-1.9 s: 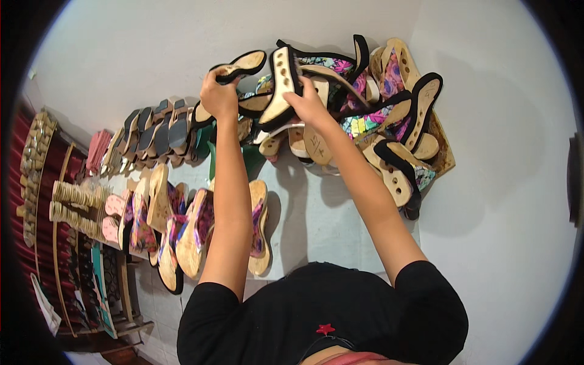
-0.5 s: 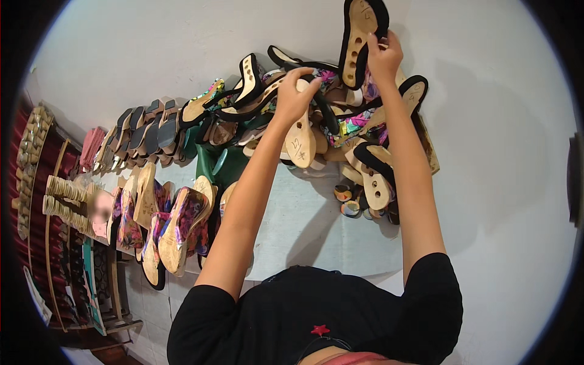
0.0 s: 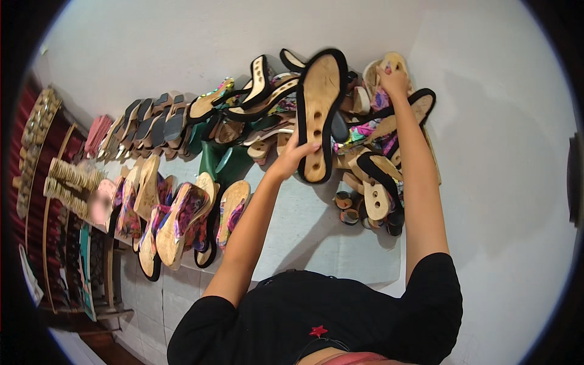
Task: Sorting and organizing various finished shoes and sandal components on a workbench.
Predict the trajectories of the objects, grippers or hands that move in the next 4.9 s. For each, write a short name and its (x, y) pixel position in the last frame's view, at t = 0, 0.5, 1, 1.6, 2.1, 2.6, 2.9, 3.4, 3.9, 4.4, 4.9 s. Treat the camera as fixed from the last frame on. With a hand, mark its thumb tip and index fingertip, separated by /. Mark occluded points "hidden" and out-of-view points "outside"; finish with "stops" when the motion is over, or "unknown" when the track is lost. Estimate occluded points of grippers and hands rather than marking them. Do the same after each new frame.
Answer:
black-rimmed pink floral wedge sole: (320, 111) (266, 158) (221, 186) (205, 210) (206, 252) (205, 264) (224, 257) (211, 259) (209, 253) (213, 248) (214, 248)
pink and blue floral wedge sole: (387, 78) (383, 43) (276, 185) (234, 226) (244, 206) (244, 229) (249, 232) (225, 233) (222, 216) (220, 210) (222, 210)
left hand: (314, 142)/(315, 126) (250, 170)/(271, 162) (257, 199)/(241, 179) (229, 216)/(226, 194) (247, 223)/(228, 205) (253, 240)/(242, 209) (257, 226)/(244, 213) (254, 234)/(230, 215) (239, 264)/(201, 231) (240, 256)/(211, 232) (236, 264)/(207, 233)
right hand: (378, 67)/(393, 70) (381, 36)/(385, 38) (299, 133)/(286, 140) (255, 165)/(253, 165) (277, 158)/(274, 160) (272, 178)/(271, 177) (280, 184)/(269, 187) (250, 181)/(238, 187) (227, 181)/(231, 179) (216, 187)/(248, 175) (221, 188)/(252, 181)

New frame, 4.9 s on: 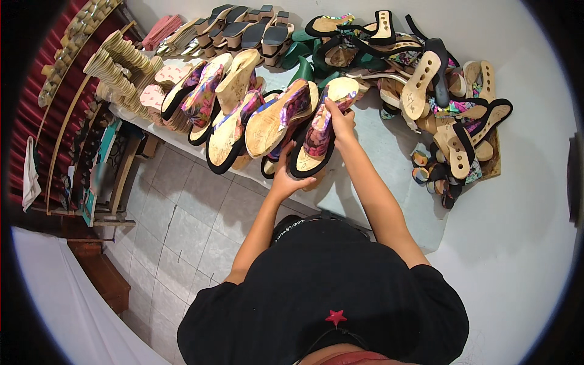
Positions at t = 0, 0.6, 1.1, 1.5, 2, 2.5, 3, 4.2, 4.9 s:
white wooden wedge sole: (421, 85) (421, 85) (421, 85) (421, 85) (421, 85) (418, 77) (417, 42) (374, 113) (388, 123)
black-rimmed purple floral wedge sole: (488, 122) (488, 122) (488, 122) (488, 122) (488, 122) (491, 118) (514, 122) (366, 184) (366, 199)
left hand: (316, 181)/(291, 141) (312, 190)/(314, 186) (363, 190)/(367, 194) (405, 159)/(410, 157) (427, 143)/(431, 135) (412, 116)/(409, 82) (418, 64)/(411, 42) (374, 172)/(353, 124) (384, 162)/(372, 131)
right hand: (326, 101)/(347, 109) (344, 110)/(343, 117) (439, 158)/(457, 162) (467, 157)/(480, 158) (467, 126)/(485, 132) (471, 128)/(489, 132) (495, 125)/(516, 133) (370, 176)/(363, 172) (364, 192)/(392, 159)

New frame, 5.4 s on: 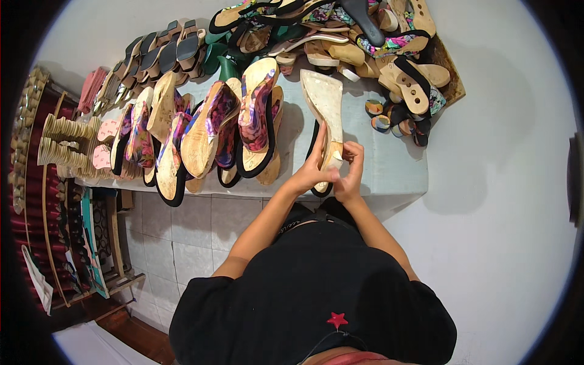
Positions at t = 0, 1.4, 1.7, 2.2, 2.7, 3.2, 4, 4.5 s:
white wooden wedge sole: (326, 114) (325, 104) (316, 122) (305, 127) (304, 130) (305, 133) (301, 129) (300, 129)
black-rimmed purple floral wedge sole: (320, 178) (315, 154) (307, 169) (303, 170) (305, 173) (304, 174) (301, 170) (301, 169)
left hand: (337, 174)/(323, 123) (324, 188)/(294, 159) (319, 187)/(287, 160) (315, 185)/(284, 159) (313, 195)/(295, 173) (306, 194)/(307, 184) (302, 189)/(304, 178) (303, 190)/(304, 179)
right hand: (333, 166)/(344, 145) (339, 114)/(337, 87) (323, 133)/(304, 128) (305, 138)/(294, 138) (308, 140)/(295, 141) (308, 145)/(321, 116) (301, 131)/(306, 126) (301, 130)/(307, 127)

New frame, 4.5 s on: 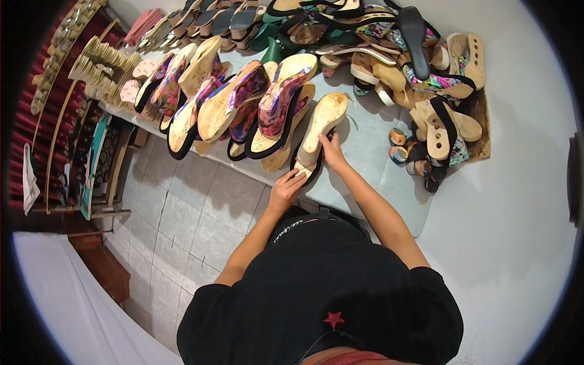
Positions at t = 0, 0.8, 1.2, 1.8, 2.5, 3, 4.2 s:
black-rimmed teal patterned wedge sole: (451, 129) (451, 129) (446, 125) (485, 141) (410, 186) (415, 191) (415, 191)
orange floral wooden wedge sole: (435, 134) (435, 134) (434, 137) (420, 114) (405, 99) (370, 93) (362, 158)
orange floral wooden wedge sole: hidden hidden hidden (444, 134) (444, 134) (423, 123) (382, 118)
left hand: (302, 189)/(306, 179) (382, 156)/(384, 151) (430, 164)/(445, 141) (414, 130)/(414, 105) (395, 95)/(387, 85) (358, 80)/(363, 79) (345, 101)/(368, 108)
right hand: (320, 133)/(329, 132) (463, 145)/(473, 138) (444, 155)/(458, 131) (465, 156)/(482, 147) (410, 190)/(419, 177) (422, 140)/(432, 126) (392, 88)/(381, 81)

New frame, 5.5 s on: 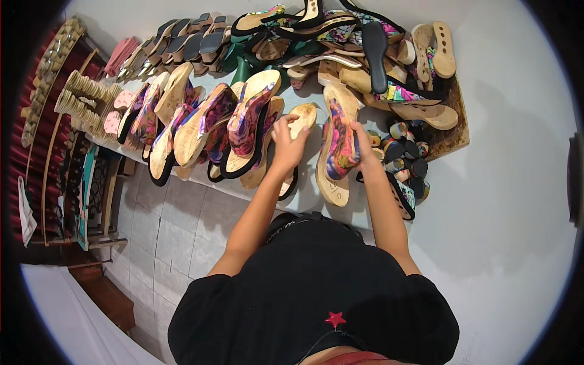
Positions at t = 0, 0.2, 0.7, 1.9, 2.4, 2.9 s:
orange floral wooden wedge sole: (330, 169) (319, 171) (284, 153) (277, 156) stops
orange floral wooden wedge sole: (342, 130) (336, 129) (295, 110) (287, 114) stops
left hand: (306, 129)/(295, 118) (287, 159)/(282, 149) (288, 177)/(272, 157) (292, 175)/(286, 163) (280, 197)/(270, 181) (337, 190)/(336, 178)
right hand: (349, 119)/(329, 122) (347, 118)/(330, 120) (300, 95)/(293, 102) (287, 101)/(311, 116) (322, 114)/(327, 117) (424, 122)/(429, 131)

